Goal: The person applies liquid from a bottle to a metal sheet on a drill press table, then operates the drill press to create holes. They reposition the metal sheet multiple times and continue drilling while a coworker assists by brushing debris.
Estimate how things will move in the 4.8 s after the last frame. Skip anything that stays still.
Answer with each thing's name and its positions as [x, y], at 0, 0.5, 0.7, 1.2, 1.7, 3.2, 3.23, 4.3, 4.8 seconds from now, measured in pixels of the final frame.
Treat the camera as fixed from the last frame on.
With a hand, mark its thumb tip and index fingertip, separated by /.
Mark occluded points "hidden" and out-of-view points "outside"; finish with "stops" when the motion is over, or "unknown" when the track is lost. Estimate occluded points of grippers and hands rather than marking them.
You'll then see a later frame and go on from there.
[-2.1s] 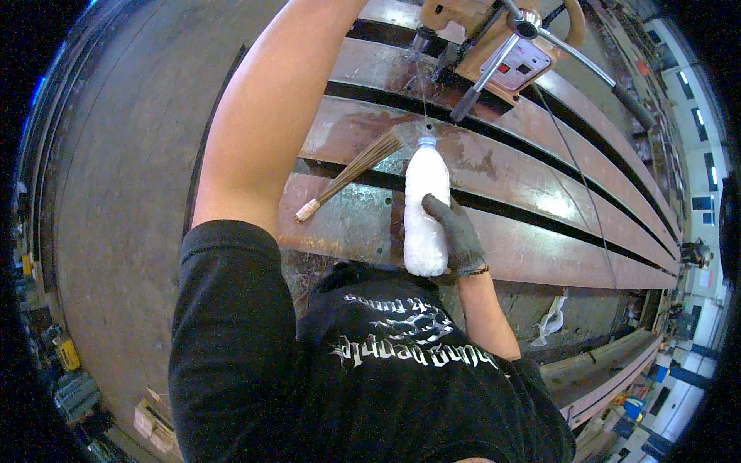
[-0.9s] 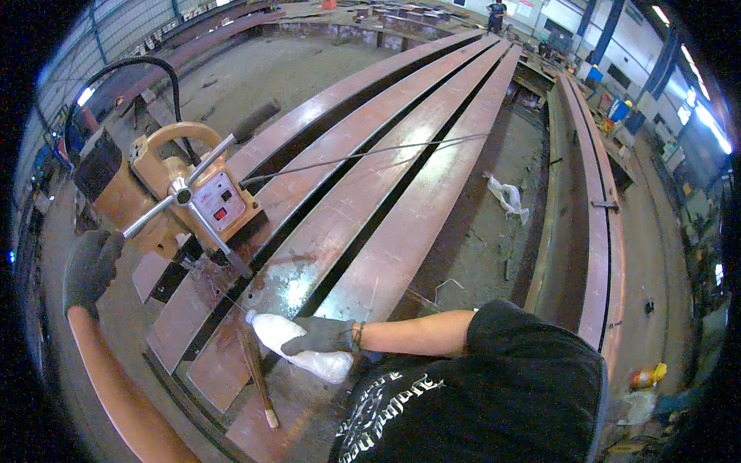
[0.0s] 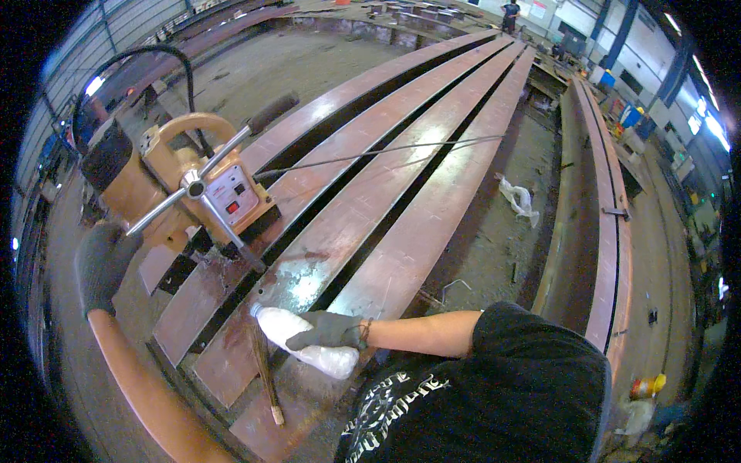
white plastic bottle with blue cap: [303, 341] [309, 335] [308, 336] [307, 337] [306, 338] [307, 335] [307, 335] [308, 329] [296, 326]
three-spoke chrome drill feed handle: [195, 188] [181, 201] [182, 201] [183, 201] [185, 201] [184, 200] [184, 201] [180, 194] [180, 200]
left hand: [133, 234]/[120, 240] [143, 232]/[124, 236] [145, 228]/[127, 237] [143, 232]/[124, 238] [144, 233]/[126, 240] [146, 236]/[128, 241] [146, 236]/[128, 241] [150, 233]/[131, 236] [152, 233]/[134, 237]
right hand: [290, 346]/[285, 330] [297, 342]/[295, 326] [294, 340]/[293, 327] [291, 340]/[294, 332] [289, 339]/[291, 331] [292, 338]/[296, 330] [293, 337]/[297, 330] [298, 332]/[297, 320] [298, 340]/[283, 308]

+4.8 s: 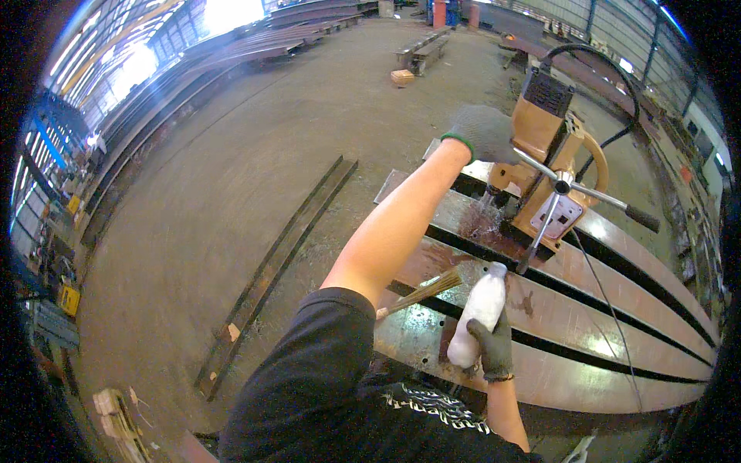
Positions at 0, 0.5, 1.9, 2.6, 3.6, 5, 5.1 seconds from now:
white plastic bottle with blue cap: [479, 315] [479, 334] [482, 328] [493, 307] [487, 308] [469, 311] [472, 310]
three-spoke chrome drill feed handle: [563, 185] [564, 186] [577, 198] [559, 193] [560, 186] [567, 190] [567, 187]
left hand: [515, 161]/[496, 140] [518, 159]/[496, 141] [480, 341]/[477, 285] [495, 286]/[504, 295] [484, 280]/[499, 297] [464, 279]/[490, 293] [468, 278]/[492, 289]
right hand: [471, 321]/[487, 298] [468, 354]/[484, 315] [432, 116]/[433, 115] [426, 134]/[431, 129] [425, 141]/[435, 135] [407, 148]/[422, 144] [407, 147]/[422, 144]

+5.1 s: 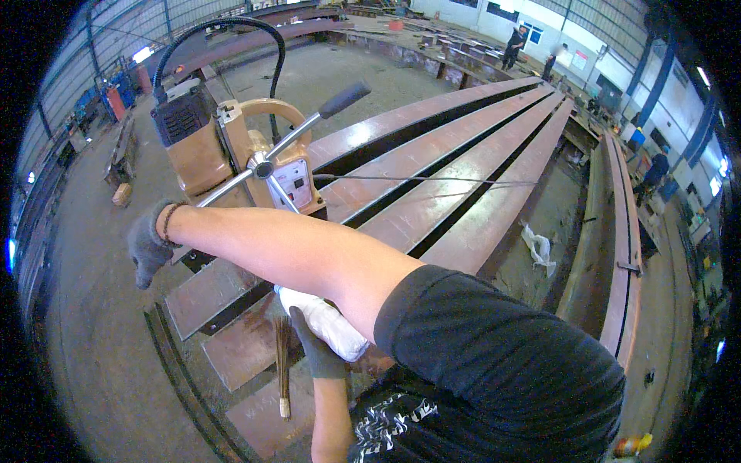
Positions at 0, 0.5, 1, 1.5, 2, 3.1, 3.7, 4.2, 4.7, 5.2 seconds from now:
white plastic bottle with blue cap: [324, 322] [327, 321] [316, 323] [320, 319] [322, 319] [330, 328] [329, 329] [319, 319] [329, 312] [378, 316]
three-spoke chrome drill feed handle: [263, 168] [263, 167] [250, 178] [244, 181] [256, 171] [265, 168] [263, 169] [267, 165] [275, 159] [260, 168]
left hand: [290, 311]/[315, 291] [293, 313]/[319, 293] [295, 308]/[323, 296] [301, 304]/[329, 292] [296, 311]/[322, 294] [294, 307]/[319, 287] [293, 310]/[316, 294] [299, 307]/[330, 295] [363, 317]/[319, 300] [403, 332]/[362, 304]
right hand: [144, 288]/[151, 267] [149, 290]/[151, 271] [151, 283]/[152, 264] [147, 288]/[155, 267] [153, 290]/[155, 269] [154, 298]/[155, 274] [155, 302]/[164, 280] [204, 302]/[208, 286] [367, 115]/[364, 113] [303, 208]/[292, 198]

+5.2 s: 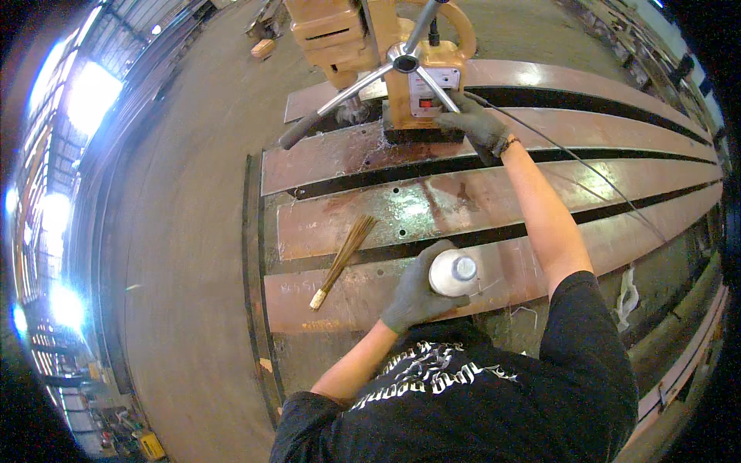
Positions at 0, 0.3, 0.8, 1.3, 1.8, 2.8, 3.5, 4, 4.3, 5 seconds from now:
small brown stick brush: [344, 259] [344, 259] [315, 196] [330, 135] [346, 153] [341, 153] [363, 165] [356, 140] [300, 133] [298, 173]
yellow magnetic drill press: [390, 61] [390, 61] [390, 61] [390, 61] [390, 61] [390, 61] [390, 61] [390, 61] [390, 61] [378, 52]
three-spoke chrome drill feed handle: [405, 61] [397, 62] [402, 59] [392, 60] [390, 61] [409, 55] [423, 56] [430, 56] [439, 56] [410, 66]
left hand: [467, 299]/[448, 247] [450, 310]/[436, 257] [328, 221]/[325, 224] [348, 149]/[343, 145] [335, 161]/[333, 160] [337, 150]/[336, 149] [327, 160]/[328, 152] [339, 153]/[337, 152] [309, 158]/[301, 160] outside
right hand: [437, 120]/[430, 105] [426, 116]/[421, 104] [422, 135]/[426, 137] [406, 137]/[411, 136] [400, 135]/[405, 135] [416, 133]/[425, 139] [426, 133]/[435, 136] [429, 134]/[437, 139] [439, 137]/[447, 138] [442, 135]/[454, 136]

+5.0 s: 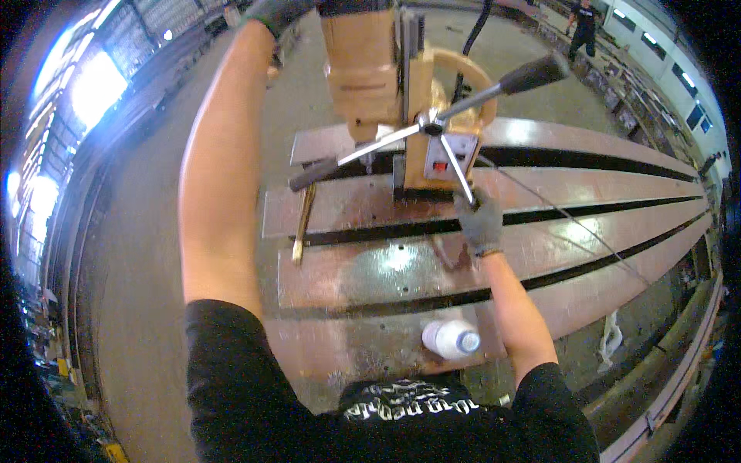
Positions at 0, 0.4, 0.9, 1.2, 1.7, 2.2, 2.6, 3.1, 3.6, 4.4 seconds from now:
yellow magnetic drill press: [415, 110] [414, 116] [399, 115] [423, 105] [398, 97] [407, 95] [416, 107] [417, 122] [422, 122] [405, 116]
three-spoke chrome drill feed handle: [433, 123] [430, 123] [431, 117] [440, 114] [399, 107] [418, 110] [415, 117] [433, 115] [433, 121] [412, 121]
left hand: outside outside outside/[329, 3] outside outside outside outside outside outside [300, 11]/outside
right hand: [456, 195]/[466, 196] [480, 177]/[489, 175] [499, 102]/[507, 94] [506, 133]/[508, 125] [453, 165]/[455, 165] [457, 171]/[460, 166] [447, 189]/[452, 187] [444, 190]/[445, 189] [452, 191]/[444, 170] [430, 189]/[439, 159]

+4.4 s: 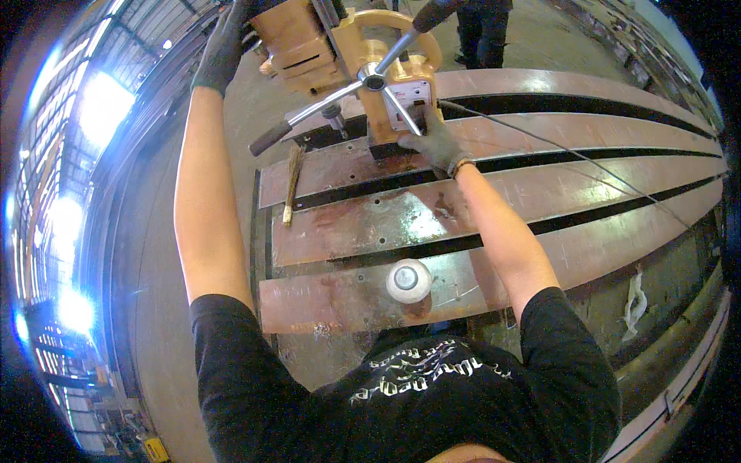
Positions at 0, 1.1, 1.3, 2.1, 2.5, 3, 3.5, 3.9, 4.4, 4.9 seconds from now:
yellow magnetic drill press: [355, 75] [365, 88] stops
three-spoke chrome drill feed handle: [374, 80] [333, 94] [274, 121] [284, 124] [362, 86] [363, 85] [349, 93] [380, 107] stops
left hand: [245, 15]/outside [345, 225]/[334, 207] [332, 233]/[324, 217] [323, 240]/[320, 227] [313, 242]/[310, 229] [311, 244]/[308, 230] [319, 241]/[318, 224] [292, 226]/[291, 207] [574, 426]/[596, 404] outside
right hand: [401, 140]/[411, 111] [465, 54]/[490, 44] outside [283, 8]/outside [462, 88]/[490, 77] [471, 95]/[496, 83] [480, 89]/[508, 86] [523, 110]/[557, 91] [584, 453]/[584, 462] outside

